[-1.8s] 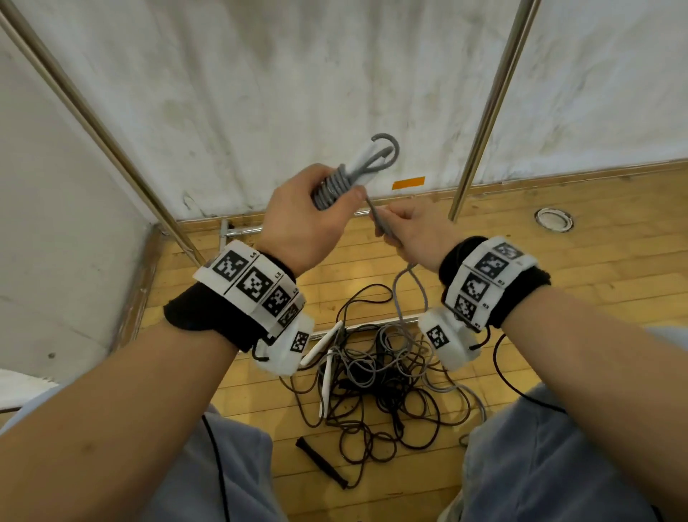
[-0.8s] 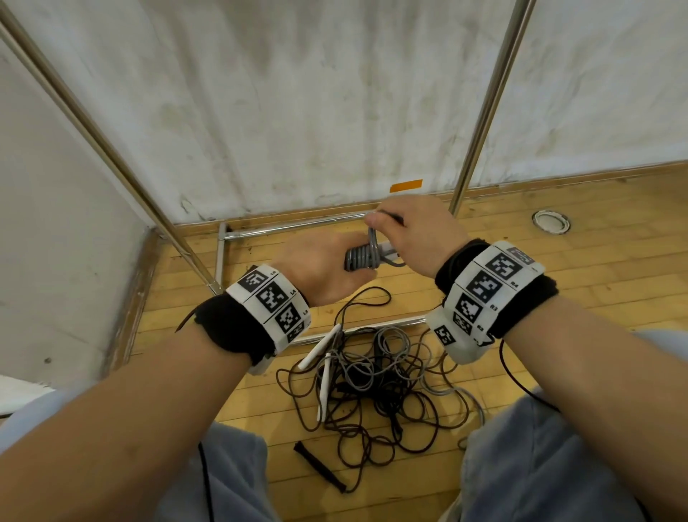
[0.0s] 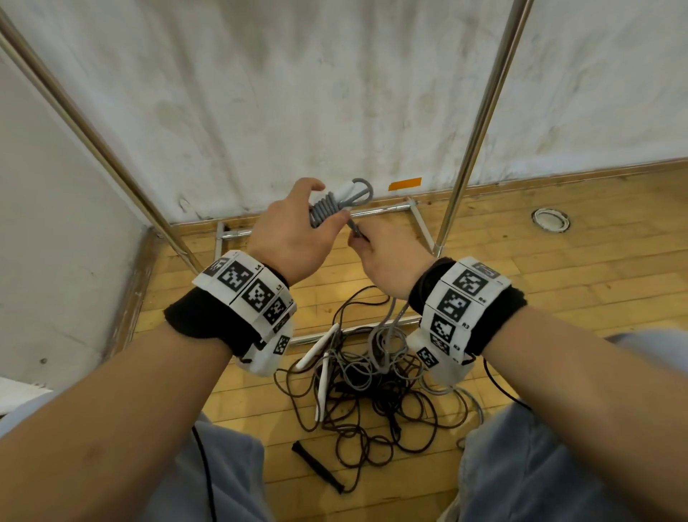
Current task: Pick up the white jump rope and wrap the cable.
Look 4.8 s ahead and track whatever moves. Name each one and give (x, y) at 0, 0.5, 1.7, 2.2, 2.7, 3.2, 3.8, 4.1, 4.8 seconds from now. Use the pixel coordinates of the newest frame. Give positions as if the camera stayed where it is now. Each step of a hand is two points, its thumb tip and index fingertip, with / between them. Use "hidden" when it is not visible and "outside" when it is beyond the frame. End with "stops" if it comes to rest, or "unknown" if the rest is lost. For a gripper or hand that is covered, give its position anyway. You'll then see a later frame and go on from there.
white jump rope with gray cable: (326, 209) (339, 254) (335, 238) (355, 252) (341, 216) (345, 229) (337, 260) (343, 257) (344, 246)
left hand: (345, 206)/(326, 193) (352, 261)/(348, 255) (345, 245)/(339, 231) (388, 267)/(368, 258) (372, 209)/(363, 221) (367, 234)/(357, 216) (363, 215)/(353, 215) (356, 203)/(357, 219) (334, 192)/(346, 210)
right hand: (351, 236)/(350, 244) (347, 239)/(357, 251) (357, 263)/(365, 268) (357, 210)/(379, 229) (369, 204)/(360, 214) (372, 231)/(345, 221) (360, 233)/(351, 244) (353, 232)/(361, 255) (373, 196)/(376, 188)

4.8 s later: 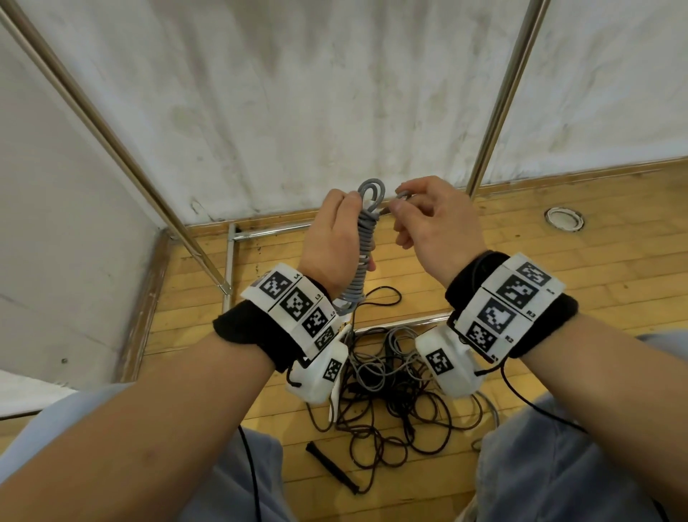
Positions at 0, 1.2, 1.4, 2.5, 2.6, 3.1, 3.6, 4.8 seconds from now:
white jump rope with gray cable: (363, 248) (374, 258) (370, 251) (378, 262) (377, 262) (369, 220) (365, 216) (352, 248)
left hand: (353, 194)/(365, 212) (379, 201)/(376, 220) (371, 191)/(386, 223) (387, 205)/(391, 223) (384, 203)/(390, 220) (395, 207)/(386, 208) (392, 207)/(377, 198) (360, 196)/(369, 208)
right hand: (392, 197)/(394, 189) (396, 212)/(379, 191) (393, 203)/(376, 182) (398, 205)/(390, 192) (397, 202)/(382, 191) (398, 205)/(396, 189) (384, 194)/(383, 210) (390, 194)/(385, 216)

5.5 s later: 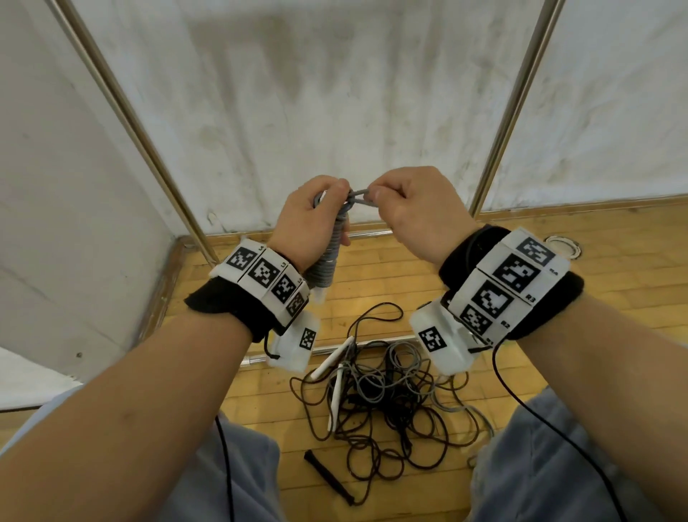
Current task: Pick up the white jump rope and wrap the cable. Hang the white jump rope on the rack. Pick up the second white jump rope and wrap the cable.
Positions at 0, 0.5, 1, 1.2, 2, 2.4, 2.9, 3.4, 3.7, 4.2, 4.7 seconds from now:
white jump rope with gray cable: (332, 242) (294, 161) outside outside outside outside outside hidden hidden hidden hidden
white jump rope with gray cable: (339, 375) (339, 375) (339, 375) (339, 375) (339, 375) (339, 375) (339, 375) (339, 375) (339, 375) (343, 356) (316, 345)
left hand: (344, 180)/(353, 198) (286, 82)/(295, 73) outside outside outside outside (292, 154)/(291, 151) (362, 317)/(359, 319) (341, 344)/(340, 345) (335, 365)/(333, 368) (325, 342)/(326, 345)
right hand: (373, 184)/(363, 202) outside/(299, 24) outside unknown

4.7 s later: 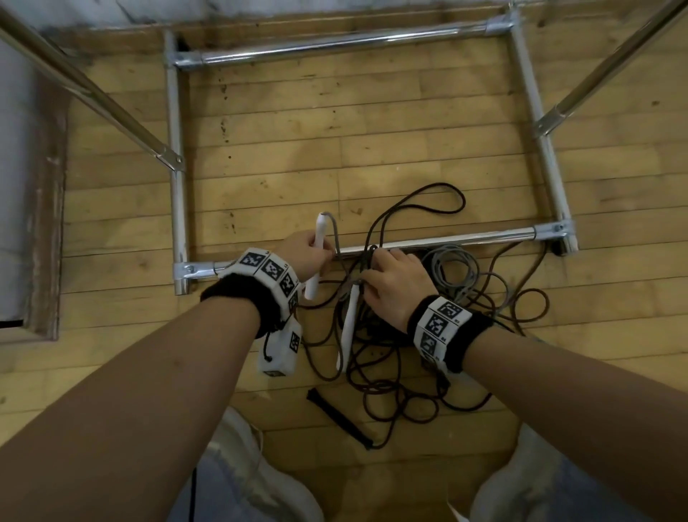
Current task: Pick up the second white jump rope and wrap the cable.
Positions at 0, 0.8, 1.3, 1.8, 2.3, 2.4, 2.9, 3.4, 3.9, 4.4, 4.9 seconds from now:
white jump rope with gray cable: (317, 256) (375, 164) (655, 224) (378, 155) (378, 261) (378, 269) (387, 184) hidden hidden hidden hidden
left hand: (331, 247)/(334, 254) (429, 160)/(435, 137) (587, 169)/(570, 191) (438, 119)/(441, 131) (378, 284)/(373, 274) (374, 281)/(364, 285) (404, 191)/(392, 218) unknown
right hand: (368, 287)/(373, 286) (506, 25)/(471, 44) unknown

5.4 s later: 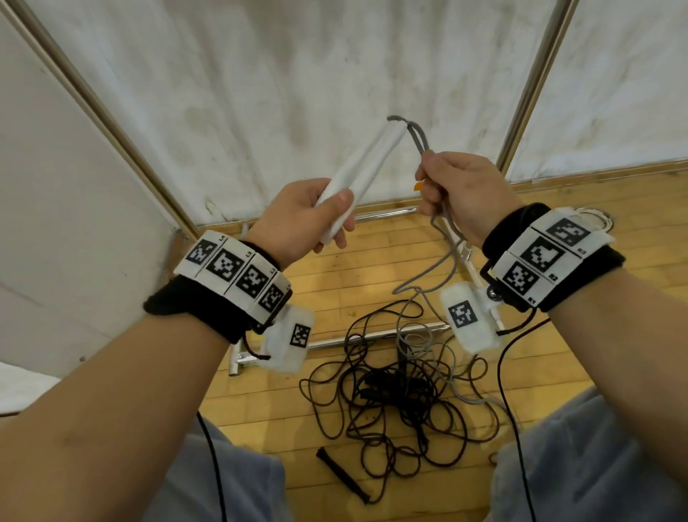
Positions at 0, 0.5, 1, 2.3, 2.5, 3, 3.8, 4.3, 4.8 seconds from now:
white jump rope with gray cable: (358, 174) (372, 205) (353, 168) (290, 125) (267, 136) (358, 244) (378, 184) (331, 179) (372, 230)
left hand: (349, 190)/(356, 209) (368, 224)/(370, 229) (356, 193)/(358, 202) (315, 152)/(319, 159) (280, 161)/(279, 170) (370, 267)/(338, 272) (366, 239)/(371, 214) (338, 221)/(324, 204) (341, 258)/(339, 241)
right hand: (423, 152)/(421, 181) (422, 156)/(414, 180) (404, 183)/(403, 208) (358, 264)/(367, 286) (376, 244)/(388, 269) (393, 194)/(393, 214) (398, 195)/(420, 229) (353, 246)/(382, 272) (340, 275)/(360, 300)

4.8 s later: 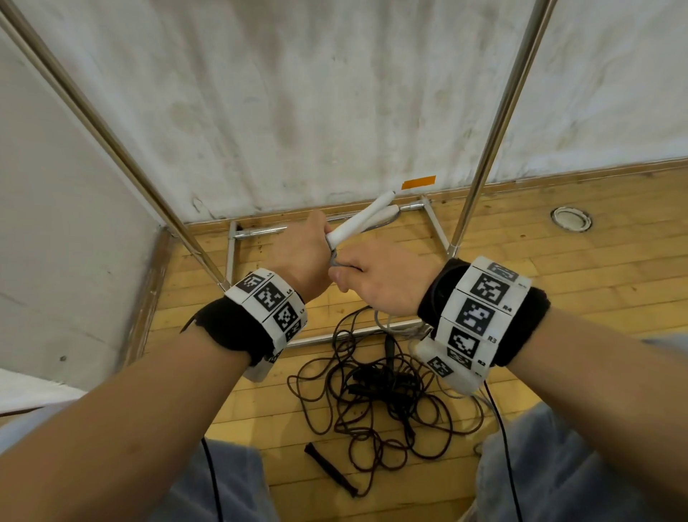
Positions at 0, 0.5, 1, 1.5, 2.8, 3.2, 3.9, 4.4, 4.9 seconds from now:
white jump rope with gray cable: (357, 224) (332, 242) (379, 214) (331, 182) (377, 271) (369, 204) (377, 180) (308, 187) (340, 256)
left hand: (328, 253)/(325, 235) (313, 250)/(311, 239) (359, 244)/(350, 228) (318, 211)/(309, 201) (367, 285)/(357, 276) (352, 221)/(336, 226) (361, 190)/(350, 191) (297, 204)/(289, 188) (352, 260)/(340, 241)
right hand: (326, 268)/(345, 291) (356, 221)/(370, 247) (385, 223)/(386, 232) (337, 245)/(346, 266) (376, 198)/(397, 222) (369, 217)/(377, 239) (368, 225)/(362, 236) (357, 215)/(365, 246) (340, 235)/(358, 260)

